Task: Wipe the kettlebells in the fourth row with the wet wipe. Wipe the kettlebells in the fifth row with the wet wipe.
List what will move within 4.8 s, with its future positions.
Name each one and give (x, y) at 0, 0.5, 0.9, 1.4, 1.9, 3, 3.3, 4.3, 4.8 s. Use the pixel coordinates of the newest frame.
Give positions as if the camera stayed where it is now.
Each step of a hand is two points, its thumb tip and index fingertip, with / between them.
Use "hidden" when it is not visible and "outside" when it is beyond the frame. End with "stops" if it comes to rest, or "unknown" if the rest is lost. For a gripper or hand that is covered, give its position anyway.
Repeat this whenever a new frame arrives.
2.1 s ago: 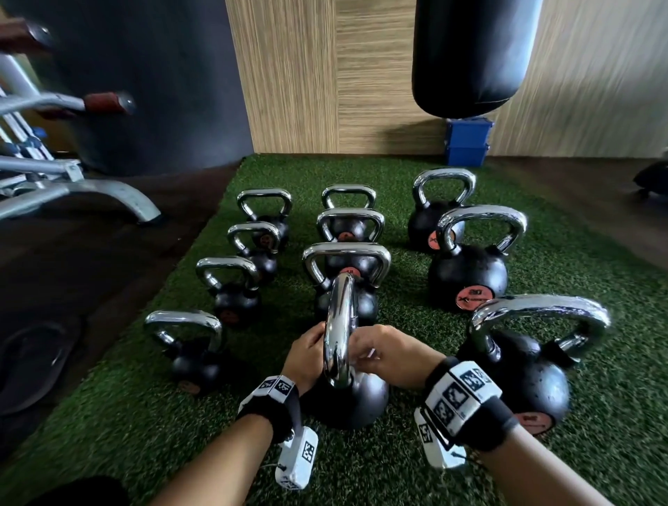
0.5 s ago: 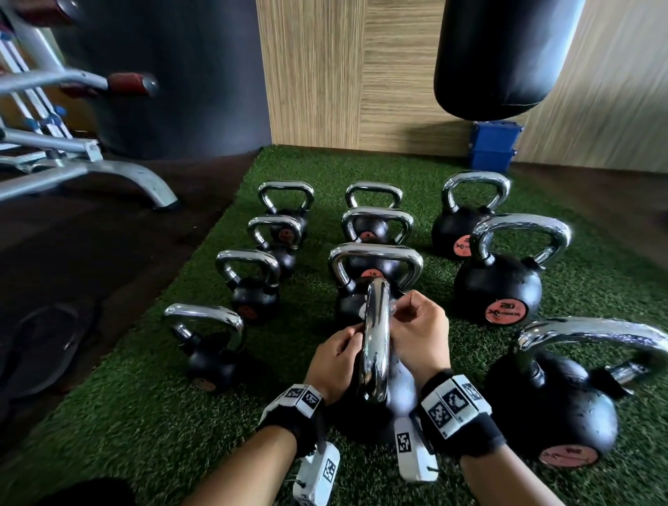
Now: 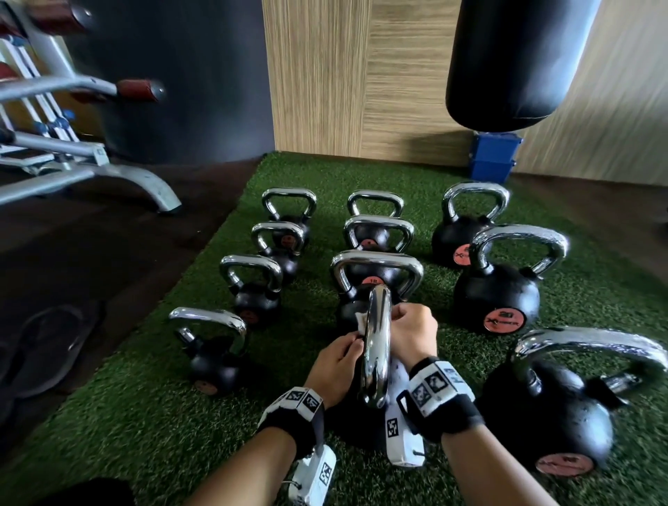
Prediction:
white wet wipe: (362, 321) (407, 347) (417, 344) (429, 340) (452, 331) (615, 330) (631, 335) (657, 386) (636, 396)
black kettlebell with chrome handle: (374, 400) (378, 398) (371, 392) (369, 375) (373, 377) (376, 370) stops
black kettlebell with chrome handle: (558, 402) (558, 402) (558, 402) (558, 402) (558, 402) (557, 402) (564, 406) (573, 405) (613, 422)
left hand: (359, 341)/(369, 337) (369, 322)/(386, 270) (396, 324)/(385, 311) (349, 310)/(334, 302) (358, 325)/(380, 278) (557, 392)/(546, 366) (562, 393)/(547, 368) (574, 395)/(543, 380) (614, 370)/(608, 389)
right hand: (373, 316)/(384, 326) (395, 357)/(392, 367) (347, 381)/(382, 373) (401, 350)/(417, 337) (437, 336)/(435, 332) (615, 334)/(608, 326) (632, 341)/(619, 339) (632, 384)/(633, 384) (647, 412)/(639, 394)

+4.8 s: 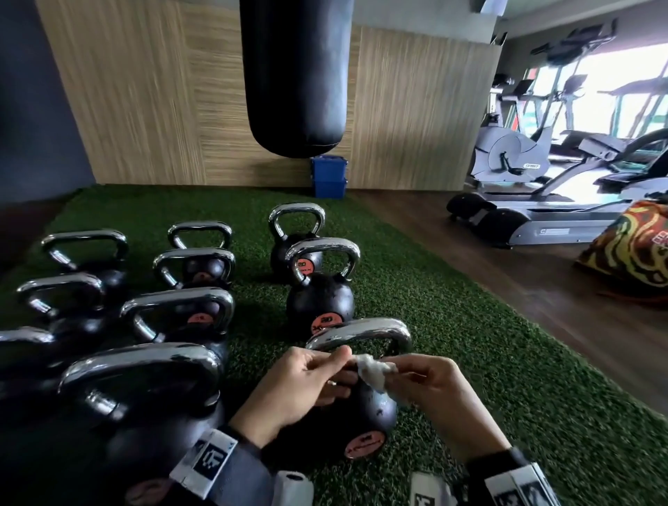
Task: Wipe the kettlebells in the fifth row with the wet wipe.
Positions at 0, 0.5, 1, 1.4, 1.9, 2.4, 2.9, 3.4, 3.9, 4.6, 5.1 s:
white wet wipe: (373, 370) (353, 343) (365, 332) (334, 333) (297, 365) (301, 370) (343, 327) (344, 326) (351, 320) (354, 386) (348, 407)
left hand: (352, 354)/(360, 370) (343, 346)/(358, 340) (361, 328)/(364, 318) (327, 333)/(330, 323) (297, 364)/(295, 356) (317, 374)/(306, 404) (347, 330)/(335, 351) (350, 327)/(350, 336) (354, 316)/(352, 315) (350, 393)/(346, 378) (347, 418)/(352, 405)
right hand: (378, 381)/(377, 367) (353, 358)/(374, 307) (367, 369)/(374, 371) (369, 368)/(376, 374) (370, 367)/(377, 370) (371, 373)/(379, 360) (383, 428)/(367, 417) (362, 382)/(369, 360) stops

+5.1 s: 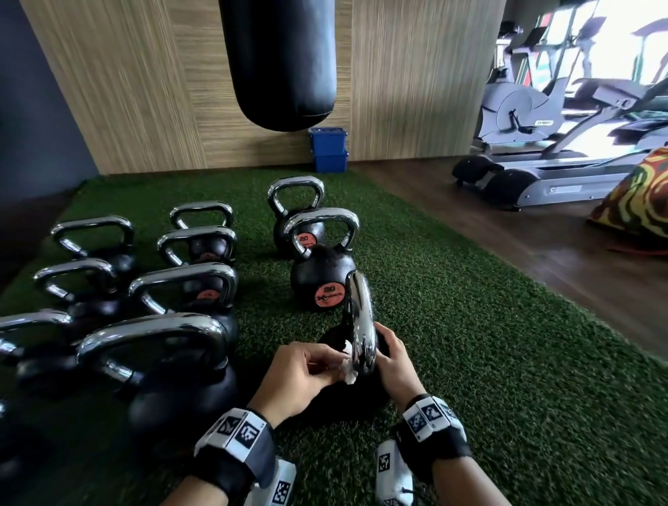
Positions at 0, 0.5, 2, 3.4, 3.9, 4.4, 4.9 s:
white wet wipe: (349, 365) (336, 306) (371, 302) (352, 336) (348, 367) (338, 350) (328, 335)
left hand: (348, 375)/(352, 363) (331, 321)/(335, 302) (362, 399)/(360, 321) (365, 396)/(359, 330) (362, 398)/(353, 330) (366, 396)/(368, 342) (364, 397)/(361, 342)
right hand: (362, 345)/(368, 325) (346, 327)/(344, 282) (370, 306)/(377, 303) (345, 348)/(356, 334) (344, 372)/(349, 362) (346, 358)/(336, 356) (344, 347)/(335, 341)

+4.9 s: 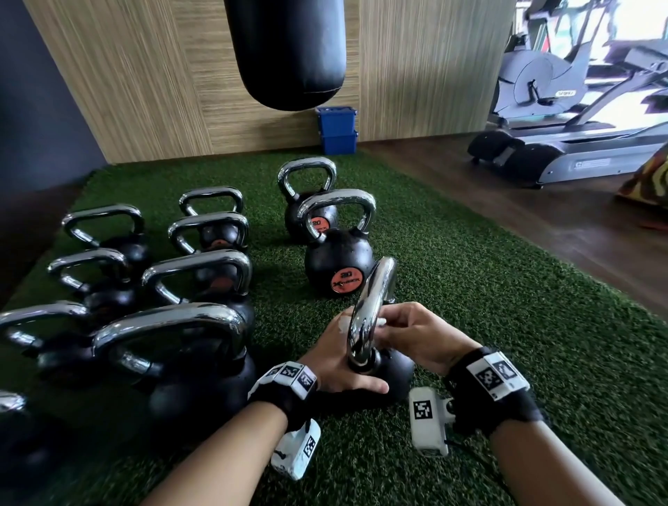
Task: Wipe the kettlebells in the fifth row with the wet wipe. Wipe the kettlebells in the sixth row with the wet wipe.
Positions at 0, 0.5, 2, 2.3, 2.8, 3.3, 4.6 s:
white wet wipe: (351, 323) (384, 306) hidden hidden hidden (422, 216) (343, 175)
black kettlebell with chrome handle: (372, 349) (372, 350) (374, 346) (370, 339) (370, 338) (382, 317) hidden
left hand: (389, 386)/(384, 329) (390, 384)/(380, 310) (393, 330)/(388, 273) (364, 330)/(379, 261) (348, 321)/(382, 258) (324, 241)/(321, 232) (338, 244)/(311, 250)
right hand: (369, 336)/(358, 329) (377, 314)/(378, 305) (393, 272)/(390, 244) (397, 283)/(382, 266) (422, 291)/(409, 284) (418, 234)/(419, 217) (346, 179)/(337, 175)

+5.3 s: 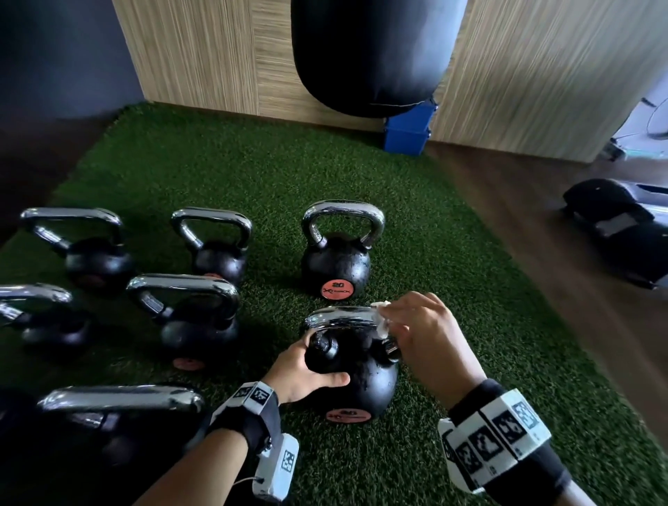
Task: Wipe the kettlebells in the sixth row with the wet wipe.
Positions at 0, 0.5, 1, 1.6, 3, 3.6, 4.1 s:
white wet wipe: (381, 315) (424, 334) (406, 365) (378, 343) (334, 311) (300, 325) (309, 339)
black kettlebell with chrome handle: (352, 365) (356, 366) (356, 367) (379, 380) (356, 365) stops
left hand: (351, 381)/(334, 343) (351, 380)/(331, 346) (354, 379)/(331, 356) (361, 321)/(370, 317) (332, 320)/(335, 295) (290, 328)/(295, 309) (319, 348)/(319, 351)
right hand: (394, 324)/(381, 324) (427, 335)/(419, 341) (406, 362)/(405, 371) (389, 352)/(389, 342) (371, 362)/(390, 352) (374, 362)/(389, 350) (384, 378)/(398, 348)

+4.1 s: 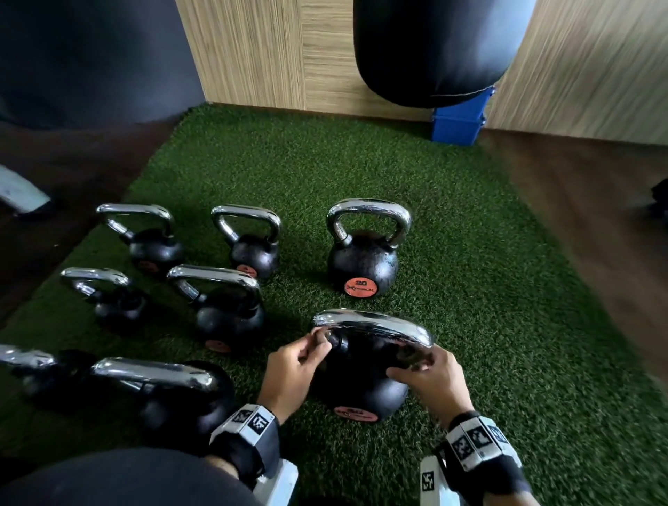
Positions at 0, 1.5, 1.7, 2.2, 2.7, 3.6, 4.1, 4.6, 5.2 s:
white wet wipe: (318, 336) (368, 281) (364, 288) (350, 325) (335, 379) (357, 300) (376, 311) (386, 316) (390, 299)
left hand: (327, 345)/(328, 348) (367, 284)/(370, 274) (360, 291)/(366, 278) (349, 323)/(355, 318) (340, 381)/(344, 367) (347, 299)/(349, 291) (356, 289)/(379, 300) (360, 420)/(366, 334) (371, 422)/(370, 329)
right hand: (392, 382)/(411, 353) (355, 362)/(382, 324) (355, 363)/(382, 325) (356, 362)/(383, 324) (357, 364)/(383, 325) (377, 314)/(377, 289) (376, 316)/(381, 303) (384, 315)/(389, 308) (387, 300)/(388, 288)

